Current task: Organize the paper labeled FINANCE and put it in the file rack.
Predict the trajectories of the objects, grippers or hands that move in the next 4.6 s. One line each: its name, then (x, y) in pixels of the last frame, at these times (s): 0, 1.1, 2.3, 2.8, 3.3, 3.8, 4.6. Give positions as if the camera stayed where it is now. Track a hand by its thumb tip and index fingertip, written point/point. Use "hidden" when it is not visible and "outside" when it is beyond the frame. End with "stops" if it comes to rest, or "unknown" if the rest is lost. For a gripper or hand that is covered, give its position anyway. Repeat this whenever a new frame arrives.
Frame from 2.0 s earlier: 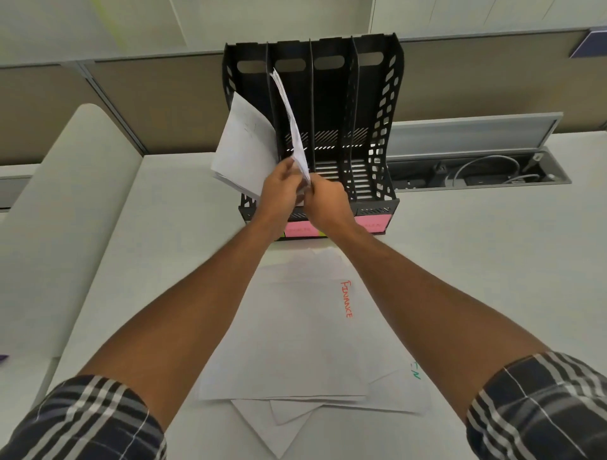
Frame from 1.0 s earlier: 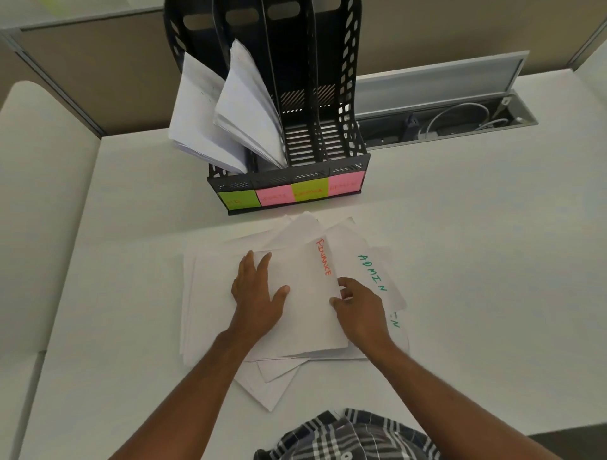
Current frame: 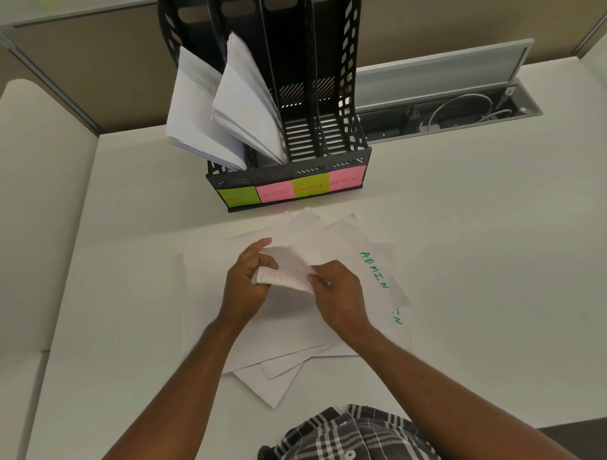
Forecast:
stack of white FINANCE papers with orange lettering: (268, 308) (246, 341) (249, 348) (253, 347) (264, 334) (287, 325) (276, 366)
stack of white ADMIN papers with green lettering: (365, 285) (317, 290) (298, 288) (314, 302) (406, 302) (412, 324) (412, 324)
left hand: (274, 275)/(278, 265) (240, 270)/(247, 275) (250, 274)/(255, 254) (257, 275)/(263, 281) (254, 262)/(260, 260) (268, 256)/(261, 239) (254, 234)/(251, 228)
right hand: (315, 277)/(311, 277) (367, 280)/(365, 270) (350, 296)/(338, 292) (356, 292)/(349, 277) (439, 249)/(440, 231) (333, 304)/(325, 292) (337, 340)/(330, 334)

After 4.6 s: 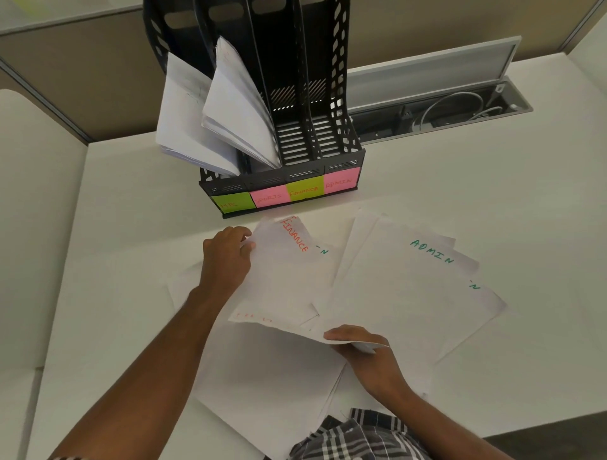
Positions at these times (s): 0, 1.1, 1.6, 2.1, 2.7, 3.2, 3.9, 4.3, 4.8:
stack of white FINANCE papers with orange lettering: (277, 375) (275, 369) (284, 313) (255, 267) (326, 303) (325, 309) (325, 311) (324, 304) (330, 126)
left hand: (249, 240)/(247, 234) (247, 248)/(248, 241) (197, 218)/(207, 191) (213, 225)/(208, 204) (281, 265)/(280, 265) (282, 268)/(281, 262) (285, 271)/(282, 262) (278, 270)/(272, 260) (282, 213)/(259, 183)
right hand: (338, 345)/(330, 339) (337, 341)/(332, 336) (352, 309)/(358, 297) (366, 265)/(365, 256) (364, 267)/(355, 261) (363, 263)/(356, 255) (365, 245)/(356, 237) (364, 242)/(351, 243) (370, 181)/(370, 199)

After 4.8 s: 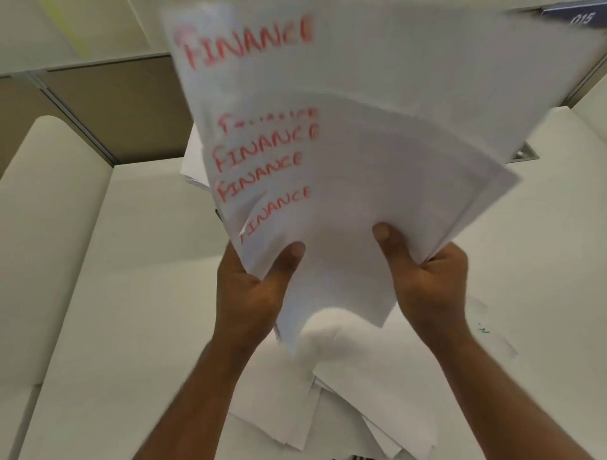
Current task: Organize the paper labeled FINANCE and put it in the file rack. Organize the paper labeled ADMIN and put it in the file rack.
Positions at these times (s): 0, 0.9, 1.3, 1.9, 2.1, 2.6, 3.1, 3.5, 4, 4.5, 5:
stack of white FINANCE papers with orange lettering: (346, 171) (319, 232) (320, 74) (307, 147) (296, 149) stops
stack of white ADMIN papers with green lettering: (365, 379) (365, 379) (365, 379) (365, 379) (365, 379) (352, 341) (349, 350) (339, 349) (334, 321) (334, 281) (335, 345)
right hand: (382, 226)/(381, 242) (358, 257)/(363, 251) (343, 152)/(339, 143) (338, 187)/(339, 193) (402, 247)/(406, 241) (416, 336)/(467, 326) (401, 311)/(429, 293) (367, 339)/(389, 315) (368, 308)/(371, 299) (361, 282)/(375, 259) (380, 306)/(381, 300)

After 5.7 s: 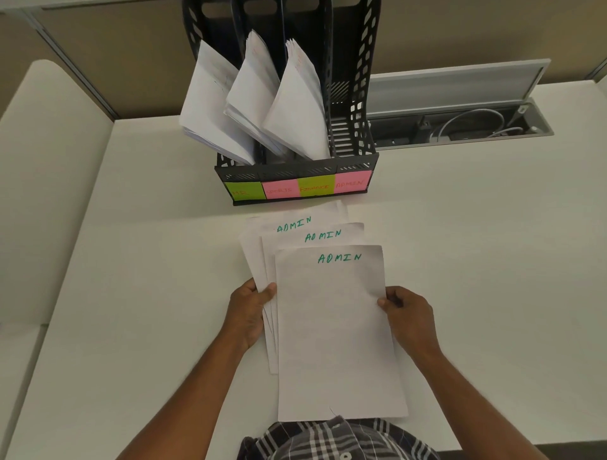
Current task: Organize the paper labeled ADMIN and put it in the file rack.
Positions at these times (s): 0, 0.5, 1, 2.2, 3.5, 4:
stack of white ADMIN papers with green lettering: (332, 318) (332, 319) (332, 318) (335, 321) (323, 221) (321, 233)
left hand: (277, 289)/(277, 279) (270, 275)/(272, 268) (265, 264)/(268, 260) (268, 281)/(280, 279) (293, 247)/(276, 225) (292, 248)/(281, 232)
right hand: (380, 299)/(377, 294) (376, 275)/(371, 272) (367, 272)/(367, 262) (372, 280)/(373, 281) (355, 225)/(364, 210) (349, 237)/(354, 218)

